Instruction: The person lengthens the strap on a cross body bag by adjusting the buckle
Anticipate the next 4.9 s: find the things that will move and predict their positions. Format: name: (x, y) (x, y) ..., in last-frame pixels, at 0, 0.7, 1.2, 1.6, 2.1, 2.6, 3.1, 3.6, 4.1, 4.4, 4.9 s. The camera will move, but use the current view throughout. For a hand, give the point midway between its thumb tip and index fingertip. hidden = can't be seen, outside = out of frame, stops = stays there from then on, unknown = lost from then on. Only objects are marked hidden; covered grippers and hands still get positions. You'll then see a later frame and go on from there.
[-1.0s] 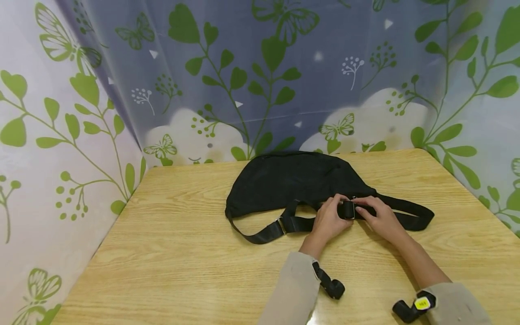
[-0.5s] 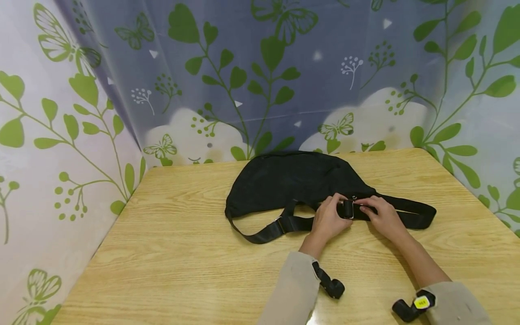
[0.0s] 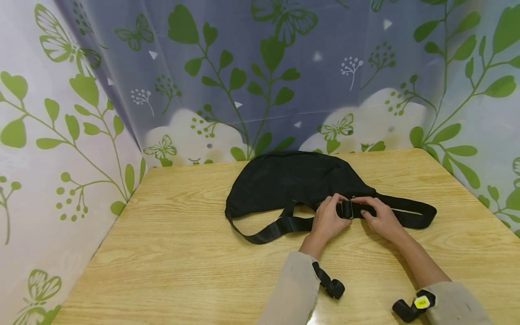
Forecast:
left hand: (344, 208) (344, 207) (343, 207) (342, 207) (342, 207) (324, 210) (279, 217) (272, 223) (260, 227) (258, 227) (256, 232)
right hand: (352, 203) (352, 204) (357, 203) (360, 203) (361, 203) (355, 204) (336, 208) (337, 210) (338, 213) (335, 217) (329, 225)

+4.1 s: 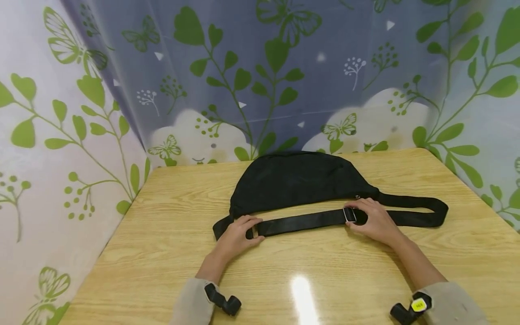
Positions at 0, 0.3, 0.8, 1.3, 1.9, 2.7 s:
left hand: (264, 226) (263, 226) (261, 231) (277, 246) (334, 257) (343, 285)
right hand: (341, 212) (338, 216) (333, 224) (323, 249) (359, 198) (364, 194)

